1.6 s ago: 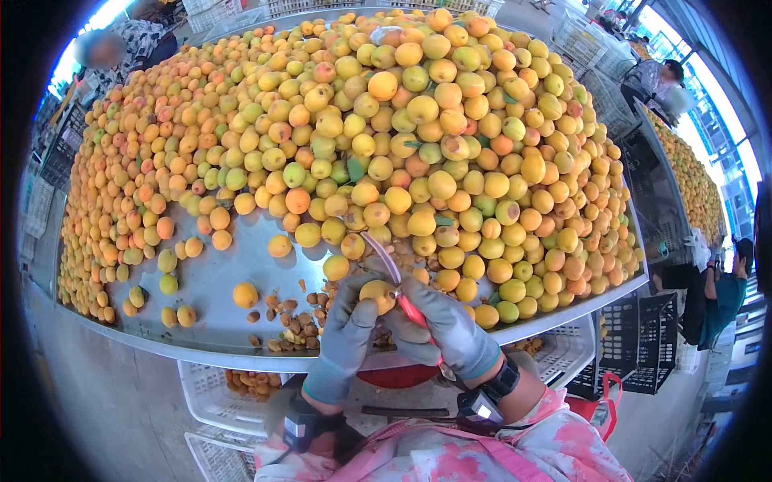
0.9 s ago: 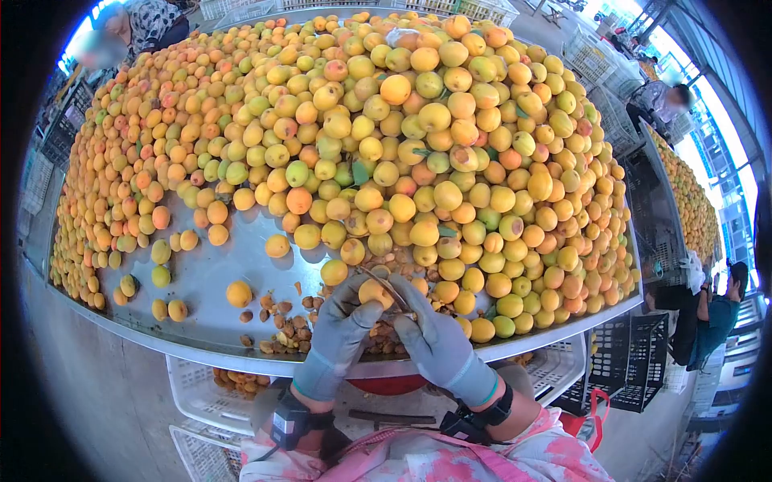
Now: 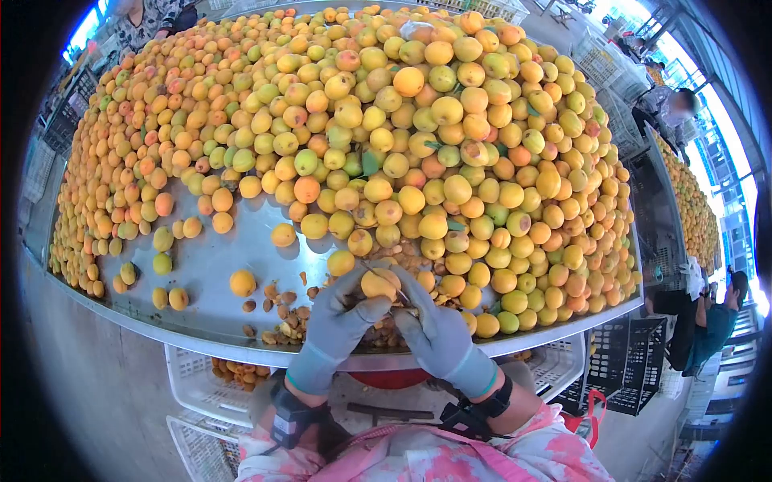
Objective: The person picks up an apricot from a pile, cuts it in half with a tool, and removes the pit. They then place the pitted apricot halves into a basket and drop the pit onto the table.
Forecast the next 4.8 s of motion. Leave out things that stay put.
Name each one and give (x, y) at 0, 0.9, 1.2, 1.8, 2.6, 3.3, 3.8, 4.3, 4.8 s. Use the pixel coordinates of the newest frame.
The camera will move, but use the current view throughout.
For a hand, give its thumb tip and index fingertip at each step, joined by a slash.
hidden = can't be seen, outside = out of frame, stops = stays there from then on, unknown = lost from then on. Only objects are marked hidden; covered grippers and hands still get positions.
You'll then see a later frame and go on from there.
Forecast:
red-handled curved pitting knife: (404, 301) (406, 301) (403, 303) (403, 300) (397, 311) (456, 304) (525, 365) (588, 377) (557, 312)
orange-yellow apricot: (380, 284) (383, 283) (376, 287) (380, 283) (375, 296) (377, 294) (395, 308) (389, 292) (390, 300)
apricot half: hidden hidden hidden hidden hidden (434, 280) (519, 354) (578, 367) hidden
left hand: (391, 300)/(393, 275) (386, 295)/(388, 271) (389, 299)/(382, 266) (384, 294)/(379, 265) (394, 302)/(383, 271) (365, 280)/(390, 269) (403, 318)/(409, 283) (394, 308)/(395, 279) (411, 304)/(400, 283)
right hand: (398, 321)/(406, 266) (392, 314)/(403, 263) (393, 319)/(402, 268) (387, 314)/(400, 261) (389, 326)/(398, 272) (446, 304)/(426, 278) (522, 376)/(524, 342) (569, 383)/(592, 361) (538, 296)/(536, 290)

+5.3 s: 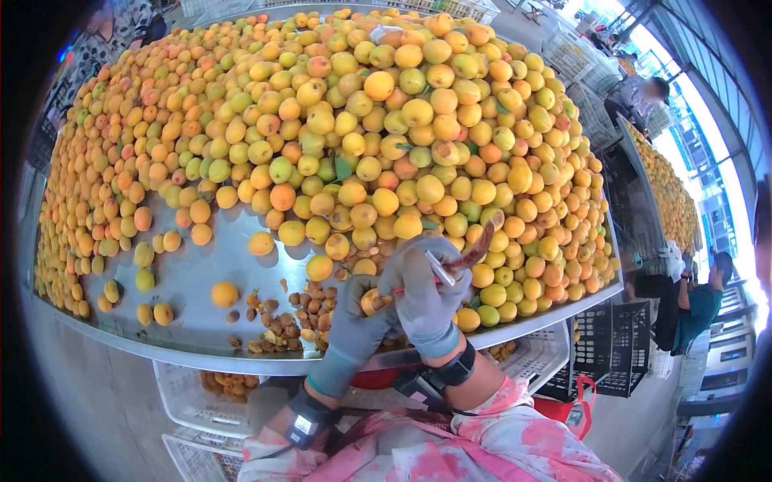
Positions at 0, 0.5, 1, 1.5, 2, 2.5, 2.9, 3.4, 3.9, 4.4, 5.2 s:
red-handled curved pitting knife: (444, 271) (440, 243) (436, 242) (447, 244) (437, 247) (442, 258) (427, 265) (411, 291) (423, 286) (393, 296) (402, 298)
orange-yellow apricot: (374, 301) (382, 315) (385, 316) (386, 309) (308, 300) hidden hidden hidden hidden hidden hidden
orange-yellow apricot: (224, 294) (224, 294) (224, 294) (224, 294) (224, 294) (224, 294) (224, 294) (250, 295) (389, 291) (369, 300) (365, 286)
left hand: (393, 303)/(379, 285) (413, 324)/(403, 296) (415, 328)/(410, 297) (383, 295)/(396, 290) (327, 278)/(330, 287) (223, 386)/(227, 393) (213, 325)/(194, 299) (255, 292)/(242, 273) (369, 288)/(388, 262) (355, 302)/(370, 277) (344, 289)/(365, 259)
right hand: (399, 271)/(405, 248) (423, 240)/(412, 262) (422, 231)/(414, 269) (460, 211)/(441, 243) (409, 246)/(406, 243) (414, 250)/(411, 252) (404, 251)/(397, 254) (407, 276)/(383, 255) (429, 300)/(412, 265) (382, 308)/(386, 265) (404, 286)/(373, 288)

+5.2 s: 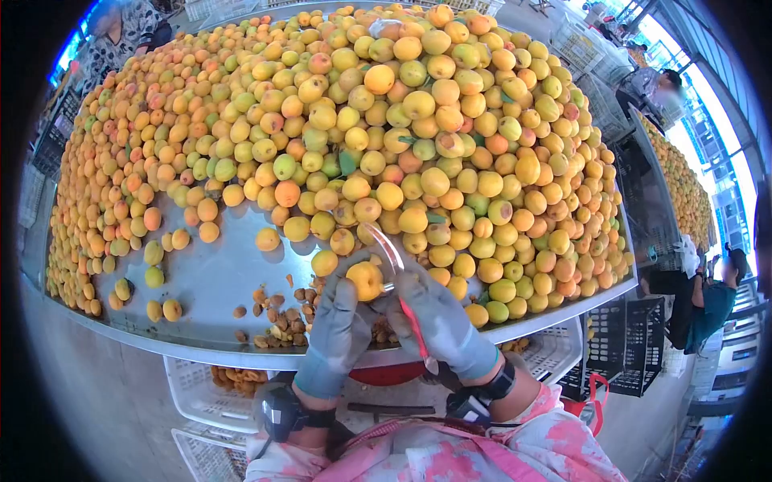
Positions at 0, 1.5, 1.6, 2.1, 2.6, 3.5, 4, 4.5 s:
red-handled curved pitting knife: (402, 293) (387, 290) (387, 292) (386, 294) (389, 292) (380, 293) (415, 283) (312, 355)
apricot half: hidden hidden hidden hidden hidden hidden (388, 254) (277, 328)
left hand: (343, 284)/(366, 254) (357, 282)/(365, 257) (364, 289)/(368, 257) (367, 295)/(360, 261) (358, 287)/(358, 256) (369, 286)/(364, 263) (345, 288)/(369, 259) (344, 302)/(351, 274)
right hand: (403, 281)/(372, 283) (375, 303)/(383, 249) (379, 307)/(387, 252) (374, 305)/(384, 253) (376, 304)/(386, 253) (376, 308)/(381, 258) (417, 261)/(411, 293) (297, 354)/(295, 338)

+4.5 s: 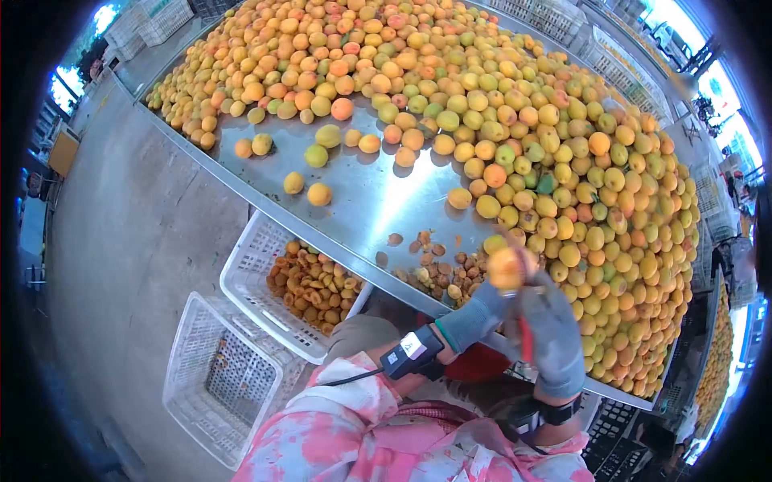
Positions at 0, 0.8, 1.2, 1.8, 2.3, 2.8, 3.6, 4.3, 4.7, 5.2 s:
red-handled curved pitting knife: (526, 301) (631, 295) (600, 300) (601, 278) (602, 267) (595, 270) (577, 265) (571, 273) (577, 279) (581, 293)
orange-yellow apricot: (540, 283) (538, 291) (536, 293) (539, 295) (526, 306) (532, 301) (512, 252) (521, 287) (532, 287) (535, 296)
yellow apricot: (574, 253) (574, 253) (574, 253) (574, 253) (574, 253) (574, 253) (561, 257) (547, 262) (552, 262) (550, 269)
left hand: (520, 281)/(533, 264) (546, 300)/(545, 283) (546, 304)/(543, 281) (550, 303)/(542, 279) (523, 303)/(531, 274) (539, 294)/(543, 275) (528, 247)/(525, 243) (538, 252)/(542, 248) (551, 261)/(552, 243) (552, 266)/(559, 257)
right hand: (522, 294)/(509, 283) (639, 277)/(622, 275) (591, 284)/(594, 275) (621, 257)/(597, 267) (608, 252)/(586, 266) (610, 252)/(586, 261) (565, 258)/(575, 252) (559, 262)/(562, 250) (563, 267)/(561, 252) (583, 285)/(576, 271)

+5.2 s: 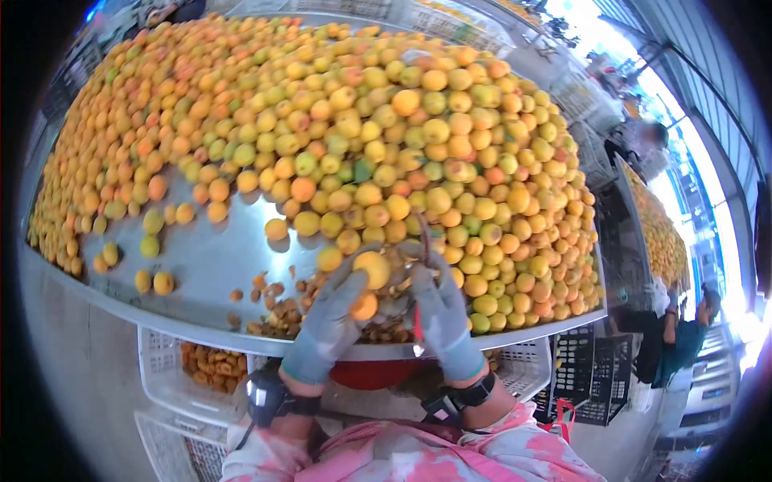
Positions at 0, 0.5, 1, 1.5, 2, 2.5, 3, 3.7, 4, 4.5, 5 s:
red-handled curved pitting knife: (423, 277) (408, 277) (409, 275) (399, 277) (404, 273) (412, 272) (414, 267) (412, 275) (407, 277) (399, 277) (401, 288)
orange-yellow apricot: (363, 306) (355, 291) (364, 293) (369, 301) (369, 302) (374, 301) (371, 297) (378, 308) (375, 312) (373, 312) (368, 310)
yellow apricot: (370, 270) (367, 253) (370, 257) (374, 265) (371, 263) (382, 264) (380, 260) (380, 271) stops
left hand: (362, 271)/(380, 251) (335, 251)/(364, 241) (347, 253)/(366, 243) (364, 267)/(375, 253) (366, 266)/(372, 247) (378, 269)/(379, 248) (367, 261)/(375, 243) (375, 279)/(379, 257) (374, 282)/(374, 256) (372, 283)/(370, 256) (362, 274)/(377, 263)
right hand: (416, 271)/(410, 254) (400, 286)/(398, 254) (400, 287)/(401, 251) (389, 284)/(394, 243) (388, 275)/(397, 239) (396, 272)/(399, 245) (415, 267)/(405, 241) (400, 278)/(405, 244) (395, 279)/(400, 243) (386, 280)/(392, 246) (410, 264)/(384, 289)

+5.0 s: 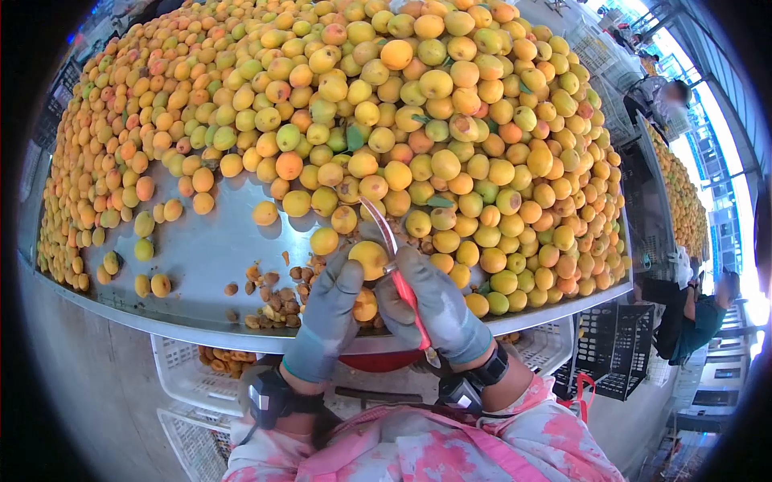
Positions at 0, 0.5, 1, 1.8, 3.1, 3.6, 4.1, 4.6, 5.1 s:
red-handled curved pitting knife: (399, 280) (401, 269) (395, 275) (388, 281) (387, 275) (384, 276) (378, 280) (390, 282) (381, 281)
left hand: (353, 265)/(374, 247) (359, 263)/(368, 236) (374, 279)/(377, 256) (363, 274)/(372, 254) (371, 275)/(357, 238) (368, 276)/(349, 245) (372, 273)/(357, 254) (380, 279)/(366, 261) (372, 273)/(363, 261)
right hand: (408, 252)/(380, 281) (392, 285)/(399, 230) (388, 293)/(391, 235) (377, 293)/(384, 229) (372, 287)/(379, 228) (372, 294)/(379, 232) (368, 301)/(376, 239) (384, 303)/(381, 245) (370, 300)/(376, 240)

